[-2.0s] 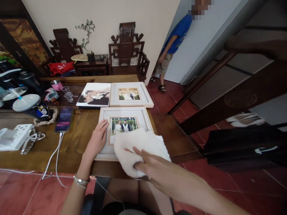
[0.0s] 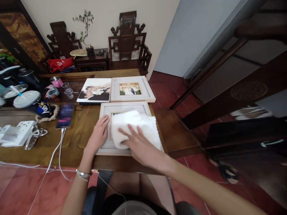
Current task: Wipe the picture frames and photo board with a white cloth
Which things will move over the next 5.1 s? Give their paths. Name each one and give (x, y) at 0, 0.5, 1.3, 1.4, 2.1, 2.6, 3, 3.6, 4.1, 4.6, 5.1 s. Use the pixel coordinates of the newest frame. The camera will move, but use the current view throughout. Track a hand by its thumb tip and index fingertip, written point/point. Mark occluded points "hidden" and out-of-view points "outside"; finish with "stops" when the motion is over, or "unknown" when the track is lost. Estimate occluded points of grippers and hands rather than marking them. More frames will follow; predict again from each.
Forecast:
white cloth: (136, 130) (133, 124) (124, 122) (126, 132) (131, 138) (169, 131) (135, 102) (152, 104) (155, 108) (167, 145) (137, 149)
left hand: (107, 126)/(112, 118) (107, 125)/(111, 118) (105, 125)/(104, 111) (105, 124)/(106, 113) (107, 123)/(110, 118) stops
right hand: (136, 146)/(122, 143) (131, 140)/(120, 138) (111, 138)/(108, 137) (114, 150)/(111, 149) (120, 154)/(116, 155) (163, 145)/(152, 145) (133, 113)/(124, 111) (153, 115)/(142, 116) (159, 120)/(146, 118) (167, 163)/(153, 159) (122, 166)/(125, 167)

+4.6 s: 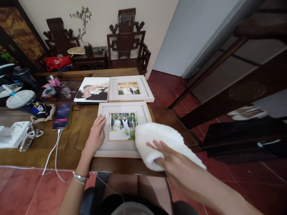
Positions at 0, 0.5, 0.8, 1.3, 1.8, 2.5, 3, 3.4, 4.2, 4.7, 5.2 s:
white cloth: (165, 146) (135, 151) (155, 155) (116, 107) (120, 144) (119, 96) (142, 102) (162, 130) (157, 138) (122, 106) (159, 126)
left hand: (101, 127)/(108, 118) (101, 127)/(108, 119) (103, 126)/(107, 117) (99, 126)/(96, 111) (91, 126)/(97, 111) (102, 129)/(111, 121) (101, 131)/(111, 121) stops
right hand: (165, 165)/(151, 161) (120, 168)/(123, 169) (134, 170)/(136, 170) (108, 118)/(105, 116) (105, 161)/(105, 159) (120, 111)/(113, 112) (145, 111)/(135, 115) (168, 140)/(155, 144) (161, 150)/(148, 150) (118, 114)/(114, 116) (157, 140)/(148, 141)

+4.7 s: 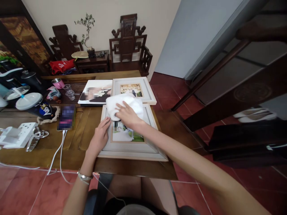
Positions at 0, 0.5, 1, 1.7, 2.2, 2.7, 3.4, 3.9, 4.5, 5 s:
white cloth: (125, 107) (163, 128) (147, 102) (141, 133) (140, 133) (131, 112) (147, 141) (150, 145) (140, 148) (137, 149)
left hand: (105, 130)/(113, 121) (105, 130)/(112, 120) (105, 129)/(112, 121) (105, 129)/(113, 121) (105, 130)/(112, 120) (108, 127)/(108, 115) (107, 127)/(110, 118) (105, 128)/(111, 118) stops
right hand: (121, 115)/(117, 117) (160, 141)/(151, 143) (153, 119)/(140, 118) (140, 148)/(128, 143) (137, 150)/(125, 145) (124, 125)/(116, 121) (138, 160)/(128, 155) (138, 163)/(131, 159) (131, 170)/(125, 167) (126, 170)/(122, 167)

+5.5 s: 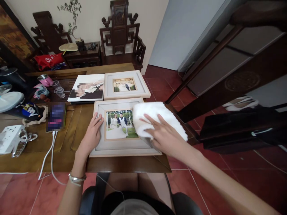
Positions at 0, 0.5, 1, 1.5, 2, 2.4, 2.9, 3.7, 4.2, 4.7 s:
white cloth: (157, 121) (167, 146) (131, 96) (148, 100) (155, 123) (141, 108) (138, 133) (131, 138) (128, 117) (117, 101)
right hand: (154, 137)/(142, 134) (168, 165)/(149, 161) (128, 110)/(121, 109) (144, 111)/(135, 111) (154, 138)/(143, 134) (137, 120)/(129, 116) (141, 147)/(124, 146) (135, 155)/(119, 153) (126, 132)/(115, 130) (113, 114)/(105, 111)

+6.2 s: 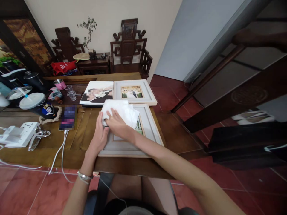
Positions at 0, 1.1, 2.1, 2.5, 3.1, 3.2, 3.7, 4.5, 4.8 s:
white cloth: (120, 115) (156, 149) (123, 113) (142, 143) (133, 120) (137, 130) (162, 101) (147, 135) (142, 110)
left hand: (107, 128)/(102, 112) (110, 127)/(113, 120) (107, 124)/(105, 113) (112, 128)/(113, 121) (106, 130)/(114, 123) (106, 131)/(114, 122) (107, 130)/(115, 119) stops
right hand: (111, 125)/(108, 122) (142, 163)/(135, 162) (114, 124)/(111, 123) (143, 158)/(131, 159) (129, 132)/(122, 131) (134, 143)/(125, 142) (165, 118)/(150, 117) (144, 149)/(131, 145) (137, 123)/(128, 118)

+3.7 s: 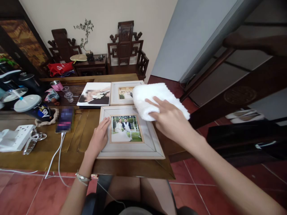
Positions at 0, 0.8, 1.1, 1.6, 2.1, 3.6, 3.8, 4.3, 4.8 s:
white cloth: (158, 102) (144, 136) (139, 111) (140, 144) (137, 117) (132, 117) (123, 114) (147, 151) (169, 146)
left hand: (105, 132)/(112, 120) (110, 128)/(112, 120) (110, 128)/(112, 121) (110, 128)/(112, 120) (110, 128)/(112, 121) (110, 127)/(109, 116) (108, 127)/(104, 114) (108, 128)/(112, 121) (104, 132)/(113, 123)
right hand: (161, 119)/(147, 118) (142, 150)/(129, 146) (135, 124)/(126, 119) (141, 162)/(124, 155) (135, 129)/(124, 125) (128, 130)/(117, 125) (118, 128)/(110, 124) (141, 173)/(127, 169) (162, 164)/(146, 160)

